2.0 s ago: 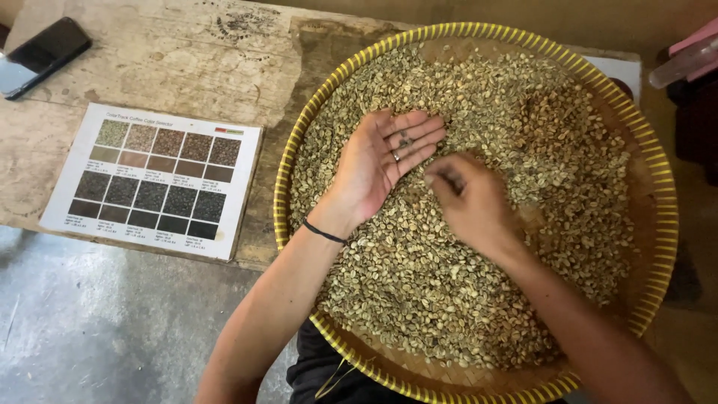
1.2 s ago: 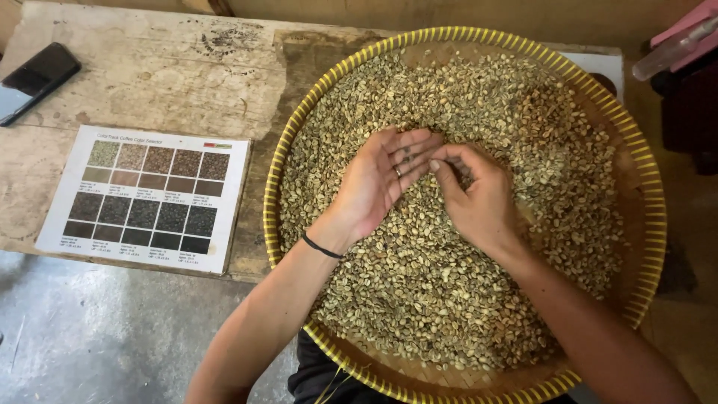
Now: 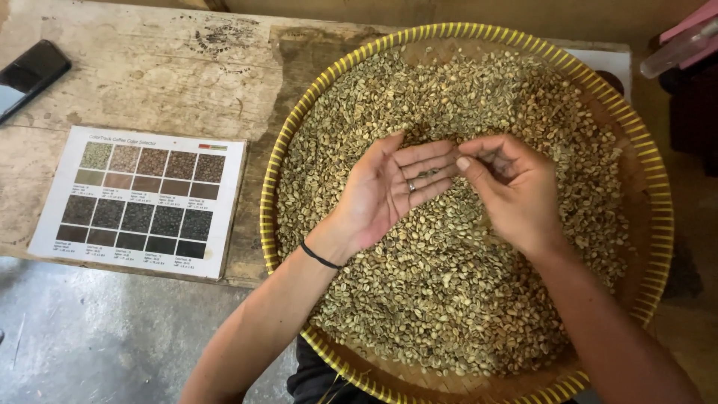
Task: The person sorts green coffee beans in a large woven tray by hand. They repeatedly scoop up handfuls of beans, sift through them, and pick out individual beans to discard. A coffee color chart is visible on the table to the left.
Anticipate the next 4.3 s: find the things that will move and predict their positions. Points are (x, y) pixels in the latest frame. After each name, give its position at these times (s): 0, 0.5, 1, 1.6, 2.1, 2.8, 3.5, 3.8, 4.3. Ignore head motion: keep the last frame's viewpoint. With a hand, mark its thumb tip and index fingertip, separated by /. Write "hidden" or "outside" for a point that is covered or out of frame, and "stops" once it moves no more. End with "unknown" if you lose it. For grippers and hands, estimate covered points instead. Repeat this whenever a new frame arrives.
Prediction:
left hand: (396, 133)/(448, 145) (393, 132)/(448, 143) (392, 132)/(449, 144) (399, 136)/(454, 150) (400, 135)/(455, 155) (413, 141)/(458, 156) (419, 145)/(460, 150) (424, 174)/(436, 151) (518, 179)/(542, 167)
right hand: (461, 164)/(461, 149) (465, 167)/(468, 149) (465, 168)/(465, 154) (445, 185)/(447, 178) (473, 160)/(468, 147) (438, 190)/(447, 186) (494, 148)/(492, 139) (492, 146)/(489, 139) (493, 173)/(506, 180)

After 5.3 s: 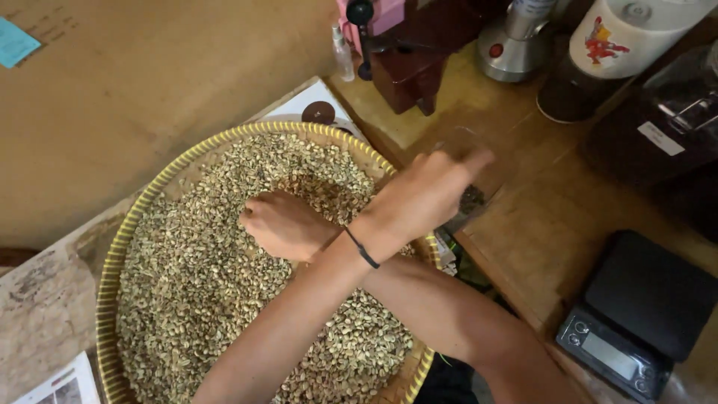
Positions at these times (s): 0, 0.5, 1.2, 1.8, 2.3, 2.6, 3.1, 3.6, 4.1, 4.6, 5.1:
left hand: (463, 190)/(478, 178) (348, 238)/(366, 221) (172, 295)/(123, 274) (307, 314)/(278, 260) (338, 290)/(303, 245) (319, 340)/(316, 286) (218, 312)/(223, 311) (230, 311)/(231, 306) (190, 312)/(187, 311) (178, 317)/(177, 314) (202, 315)/(206, 308)
right hand: (256, 228)/(253, 225) (294, 205)/(291, 200) (268, 217)/(264, 194) (263, 206)/(265, 193) (259, 207)/(262, 197) (262, 206)/(262, 195) (256, 218)/(252, 205) (241, 236)/(238, 229) (235, 304)/(232, 303) (235, 310)/(238, 308) (253, 307)/(250, 296)

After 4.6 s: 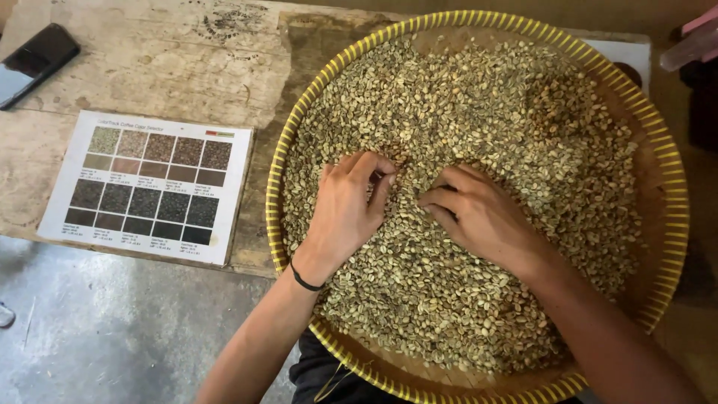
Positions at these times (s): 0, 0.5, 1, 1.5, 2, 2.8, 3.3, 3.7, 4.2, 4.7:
left hand: (391, 179)/(392, 175) (408, 193)/(414, 189) (411, 202)/(417, 198) (416, 181)/(420, 179) (423, 183)/(430, 181) (431, 189)/(436, 185) (427, 185)/(432, 182) (427, 184)/(430, 181) (436, 187)/(438, 183) (428, 187)/(435, 182)
right hand: (432, 211)/(429, 210) (432, 218)/(435, 205) (466, 183)/(472, 175) (464, 187)/(453, 187) (447, 189)/(437, 180) (451, 186)/(442, 184) (451, 191)/(441, 184) (449, 187)/(440, 184) (451, 187)/(443, 186) (445, 186)/(441, 186)

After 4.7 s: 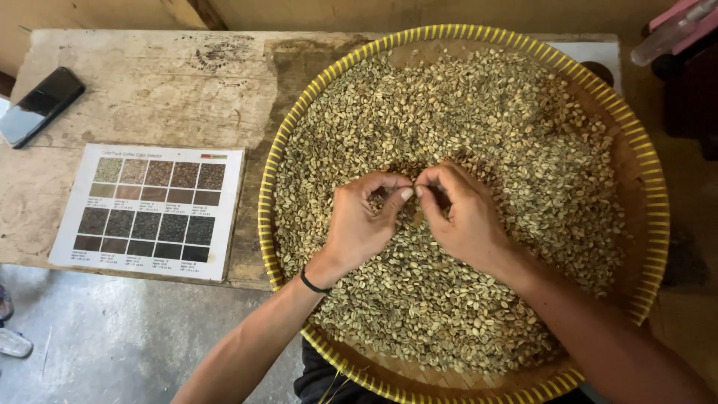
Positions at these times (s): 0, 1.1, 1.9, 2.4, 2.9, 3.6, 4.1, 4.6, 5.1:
green coffee bean with husk: (414, 187) (416, 187) (414, 192) (414, 188) (415, 185) (442, 181) (460, 166) (480, 149) (502, 130)
left hand: (406, 194)/(413, 188) (410, 192)/(413, 187) (411, 192)/(416, 188) (406, 192)/(409, 187) (408, 190)/(410, 189) (420, 181)/(424, 173) outside outside (485, 142)/(494, 125)
right hand: (425, 191)/(422, 192) (428, 189)/(422, 188) (424, 200)/(411, 202) (432, 198)/(417, 195) (438, 199)/(420, 190) (446, 190)/(449, 175) (473, 147)/(469, 137) (475, 158)/(458, 147) (494, 137)/(503, 128)

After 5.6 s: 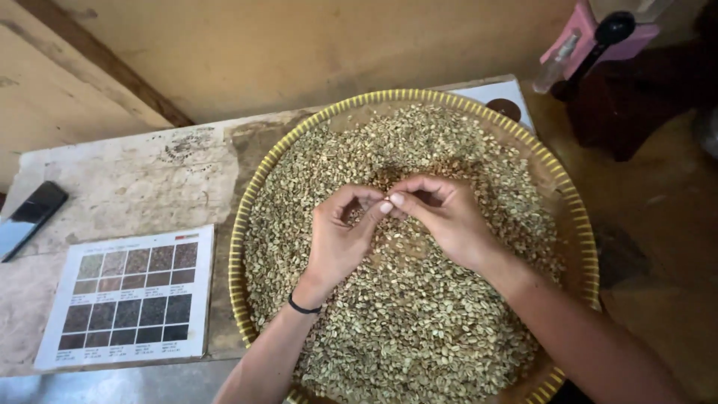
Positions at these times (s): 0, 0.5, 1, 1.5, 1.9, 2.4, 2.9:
left hand: (393, 204)/(387, 197) (378, 206)/(380, 201) stops

